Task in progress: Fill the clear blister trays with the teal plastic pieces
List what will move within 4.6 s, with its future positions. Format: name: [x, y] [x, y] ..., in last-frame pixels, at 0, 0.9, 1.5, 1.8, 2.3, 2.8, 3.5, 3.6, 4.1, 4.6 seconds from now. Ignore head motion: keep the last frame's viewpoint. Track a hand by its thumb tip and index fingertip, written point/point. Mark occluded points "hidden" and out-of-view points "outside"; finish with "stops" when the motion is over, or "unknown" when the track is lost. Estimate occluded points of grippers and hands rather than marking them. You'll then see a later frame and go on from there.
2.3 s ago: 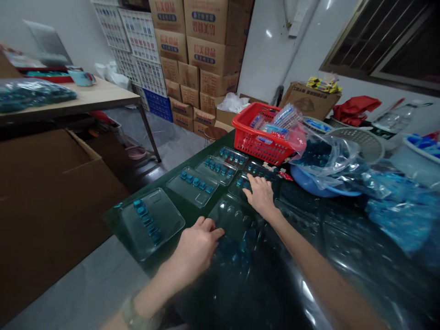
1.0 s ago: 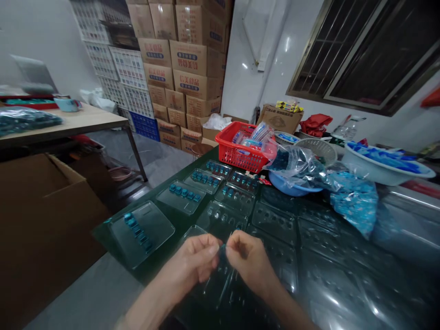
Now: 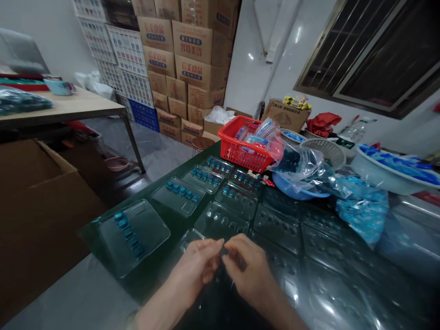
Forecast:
small teal plastic piece: [224, 249] [238, 193] stops
small teal plastic piece: hidden hidden hidden [227, 241] [222, 250] [244, 211] [243, 196] stops
left hand: [223, 240]/[223, 256] [206, 229]/[209, 230] [221, 246]/[224, 243] [224, 245]/[228, 241] [221, 244]/[222, 252] [219, 239]/[222, 245] [208, 232]/[210, 240] [209, 233]/[211, 239] [216, 244]/[215, 246] [221, 253]/[221, 252]
right hand: [230, 258]/[226, 259] [239, 193]/[238, 195] [236, 235]/[241, 238] [232, 243]/[229, 246] [228, 257]/[223, 248] [245, 216]/[244, 210] [245, 197]/[244, 198] [244, 197]/[243, 196] [232, 257]/[227, 243] [239, 253]/[231, 254]

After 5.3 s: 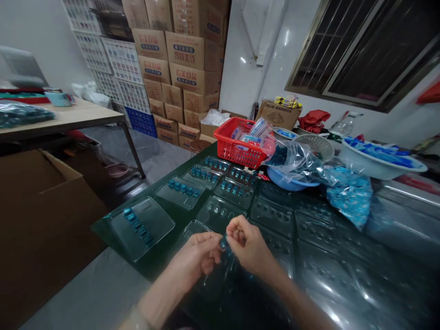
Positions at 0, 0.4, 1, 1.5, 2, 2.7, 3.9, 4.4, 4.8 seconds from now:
small teal plastic piece: [223, 244] [223, 239] [221, 242] [226, 236] [247, 192] stops
small teal plastic piece: hidden hidden hidden hidden hidden hidden [216, 233] [211, 202] [208, 203]
left hand: [222, 236]/[225, 245] [220, 239]/[220, 247] [216, 235]/[211, 237] [223, 230]/[223, 233] [216, 219]/[218, 220] [201, 226]/[203, 222] [215, 230]/[216, 238] [194, 229]/[197, 236] [198, 231]/[200, 235]
right hand: [232, 237]/[230, 235] [232, 240]/[228, 239] [230, 240]/[229, 238] [226, 242]/[225, 242] [248, 191]/[249, 191] [244, 196]/[246, 186] [221, 238]/[213, 230] [212, 203]/[211, 201] [209, 206]/[208, 205]

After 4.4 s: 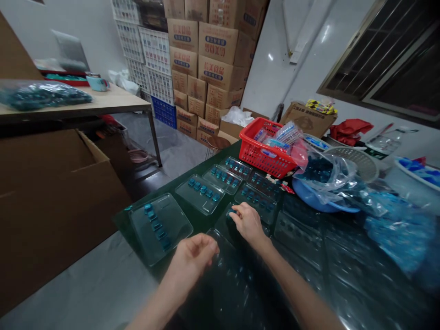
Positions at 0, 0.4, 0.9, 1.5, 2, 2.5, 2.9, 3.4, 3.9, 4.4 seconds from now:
small teal plastic piece: hidden hidden hidden [245, 263] [239, 263] [241, 266] [248, 260] [248, 260] [250, 262] [253, 271]
left hand: [217, 243]/[219, 252] [222, 246]/[223, 250] [238, 258]/[244, 256] [246, 249]/[246, 251] [243, 250]/[243, 252] [243, 250]/[237, 241] [244, 257]/[246, 261] [245, 260]/[246, 266] [246, 263]/[246, 264] [253, 284]/[255, 283]
right hand: [233, 211]/[232, 208] [229, 213]/[228, 212] [258, 254]/[252, 244] [251, 274]/[247, 260] [250, 273]/[244, 274] [244, 274]/[239, 264] [253, 270]/[250, 260] [255, 270]/[252, 261] [253, 270]/[250, 262] [258, 273]/[252, 270]

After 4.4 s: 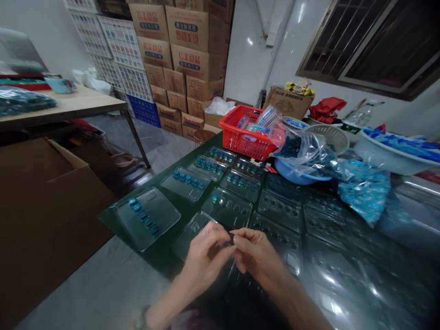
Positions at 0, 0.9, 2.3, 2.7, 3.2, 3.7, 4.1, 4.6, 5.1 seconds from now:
small teal plastic piece: [232, 238] [227, 231] [223, 201] stops
small teal plastic piece: hidden hidden hidden [231, 228] [234, 228] [237, 231] [238, 232] [239, 236] [239, 239]
left hand: [231, 248]/[231, 246] [227, 236]/[232, 242] [225, 235]/[231, 233] [227, 226]/[230, 228] [231, 227]/[232, 226] [233, 231]/[235, 228] [234, 232]/[235, 230] [235, 233]/[234, 235] [236, 237]/[235, 243]
right hand: [235, 239]/[230, 237] [231, 231]/[228, 229] [235, 202]/[233, 207] [241, 233]/[236, 218] [238, 234]/[235, 226] [238, 236]/[234, 228] [238, 238]/[236, 232] [240, 244]/[237, 237] [241, 247]/[237, 240]

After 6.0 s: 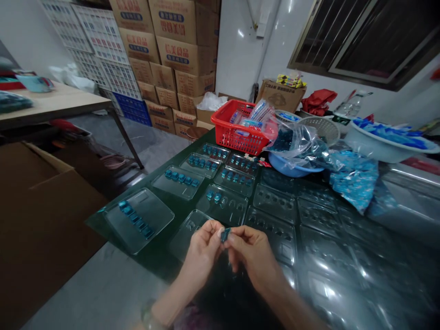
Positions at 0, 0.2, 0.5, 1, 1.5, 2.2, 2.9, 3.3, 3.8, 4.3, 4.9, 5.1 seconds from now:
small teal plastic piece: [225, 235] [226, 235] [225, 234] [225, 233] [228, 230] [230, 232] [227, 226] [226, 197] [221, 199] stops
left hand: [225, 231]/[225, 234] [226, 231]/[226, 235] [224, 231]/[225, 233] [225, 230]/[225, 233] [226, 230]/[225, 233] [225, 226]/[220, 222] [226, 225]/[224, 218] [210, 211]/[211, 209] [216, 227]/[219, 219] [227, 231]/[232, 228] [227, 225]/[230, 226] [226, 225]/[229, 226]
right hand: [230, 234]/[226, 238] [230, 233]/[228, 239] [228, 232]/[229, 240] [229, 235]/[232, 239] [232, 230]/[236, 232] [236, 231]/[240, 228] [230, 231]/[228, 231] [229, 196]/[229, 196] [223, 198]/[222, 200] [246, 222]/[240, 214] [235, 239]/[232, 229] [234, 237]/[229, 227]

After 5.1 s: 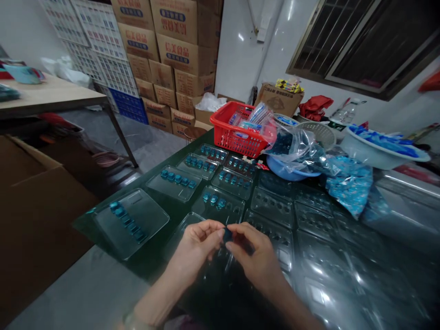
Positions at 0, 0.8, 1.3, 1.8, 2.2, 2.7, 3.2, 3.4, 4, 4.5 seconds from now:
small teal plastic piece: [227, 235] [233, 211] [229, 205] stops
small teal plastic piece: hidden hidden hidden hidden hidden hidden hidden [238, 226] [235, 231] [230, 231]
left hand: [224, 230]/[227, 231] [226, 236]/[228, 235] [212, 230]/[214, 230] [218, 232]/[220, 231] [230, 234]/[233, 234] [228, 226]/[229, 228] [234, 230]/[236, 233] [234, 224]/[236, 223] [233, 234]/[235, 227] [228, 227]/[232, 231]
right hand: [232, 243]/[227, 232] [238, 213]/[233, 208] [232, 204]/[229, 202] [228, 203]/[227, 206] [247, 214]/[243, 206] [248, 229]/[242, 222] [249, 229]/[243, 223] [248, 229]/[241, 226] [240, 230]/[237, 235] [235, 232]/[235, 238]

